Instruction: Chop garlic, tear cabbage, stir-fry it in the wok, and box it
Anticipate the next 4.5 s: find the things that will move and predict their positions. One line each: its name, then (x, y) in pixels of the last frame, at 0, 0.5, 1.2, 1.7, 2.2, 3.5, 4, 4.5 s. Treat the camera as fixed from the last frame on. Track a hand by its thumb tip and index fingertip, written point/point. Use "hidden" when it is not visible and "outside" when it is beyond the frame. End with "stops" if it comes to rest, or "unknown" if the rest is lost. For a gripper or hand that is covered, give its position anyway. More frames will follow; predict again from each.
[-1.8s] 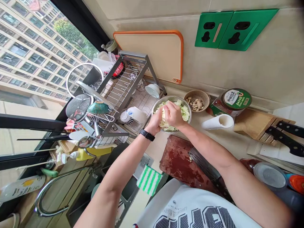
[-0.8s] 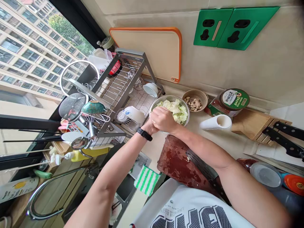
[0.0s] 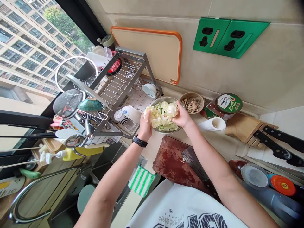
pale cabbage chunk: (164, 112) (163, 116) (158, 116) (160, 116) (160, 113) (157, 110) (161, 115) (164, 113)
left hand: (151, 109)/(152, 109) (153, 114)/(153, 114) (163, 118)/(154, 111) (161, 117)/(155, 112) (164, 111)/(159, 109) (155, 107)/(149, 102) (156, 104)/(156, 108) (166, 108)/(164, 111)
right hand: (174, 100)/(170, 105) (169, 110)/(170, 109) (160, 115)/(160, 114) (167, 106)/(163, 111) (166, 108)/(163, 108) (163, 111)/(165, 109) (163, 105)/(165, 106) (166, 107)/(165, 108)

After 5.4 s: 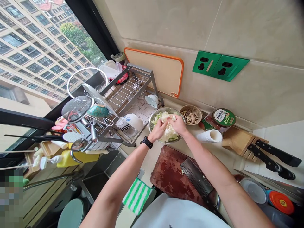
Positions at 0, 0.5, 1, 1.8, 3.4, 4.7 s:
pale cabbage chunk: (168, 124) (171, 131) (167, 133) (167, 133) (168, 175) (165, 178)
steel cleaver with dark handle: (197, 178) (197, 178) (197, 178) (197, 178) (194, 174) (173, 178)
left hand: (169, 121)/(165, 125) (171, 125)/(165, 129) (161, 119)/(162, 123) (166, 120)/(163, 124) (162, 171)/(162, 174) (157, 179)/(158, 181)
right hand: (165, 118)/(166, 119) (165, 119)/(166, 121) (169, 122)/(170, 118) (164, 121)/(167, 123) (201, 194)/(201, 179) (182, 190)/(180, 188)

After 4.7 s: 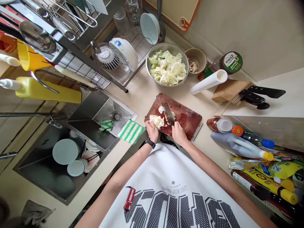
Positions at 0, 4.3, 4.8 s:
pale cabbage chunk: (157, 121) (164, 123) (167, 116)
steel cleaver with dark handle: (169, 115) (187, 144) (185, 124)
left hand: (151, 121)/(152, 123) (158, 142)/(148, 131) (168, 121)/(170, 113)
right hand: (173, 126)/(171, 126) (187, 146)/(190, 143) (184, 133)/(184, 134)

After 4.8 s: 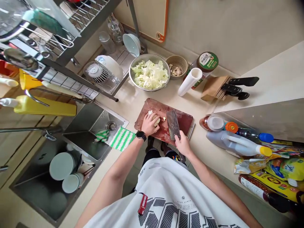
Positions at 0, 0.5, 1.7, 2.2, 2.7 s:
pale cabbage chunk: (156, 119) (157, 119) (154, 118) (157, 115) (149, 67)
steel cleaver with dark handle: (173, 125) (159, 117) (165, 118) (161, 116) (161, 77)
left hand: (159, 125)/(161, 117) (156, 125)/(156, 122) (156, 123)/(151, 113) (160, 117)/(157, 113) (154, 67)/(152, 63)
right hand: (176, 135)/(176, 136) (161, 134)/(159, 130) (167, 131)/(166, 130) (158, 130)/(159, 130) (159, 89)/(161, 90)

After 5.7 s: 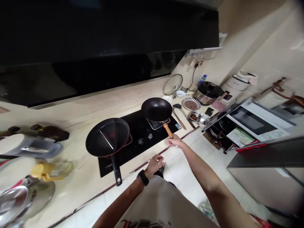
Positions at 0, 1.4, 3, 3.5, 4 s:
glass oil jug with yellow lid: (52, 171) (52, 171) (174, 104) stops
left hand: (166, 157)/(164, 159) (148, 214)/(154, 216) (161, 165)/(161, 167) (172, 133)/(170, 136) (173, 133)/(170, 137)
right hand: (167, 138)/(169, 136) (84, 194)/(85, 189) (168, 99)/(172, 99) (171, 95)/(175, 97) (172, 93)/(176, 97)

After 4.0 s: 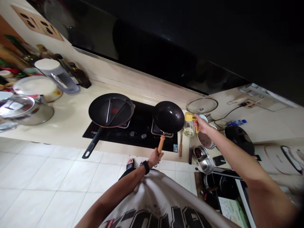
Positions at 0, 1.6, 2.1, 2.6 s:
glass oil jug with yellow lid: (190, 125) hidden (192, 133) (190, 132)

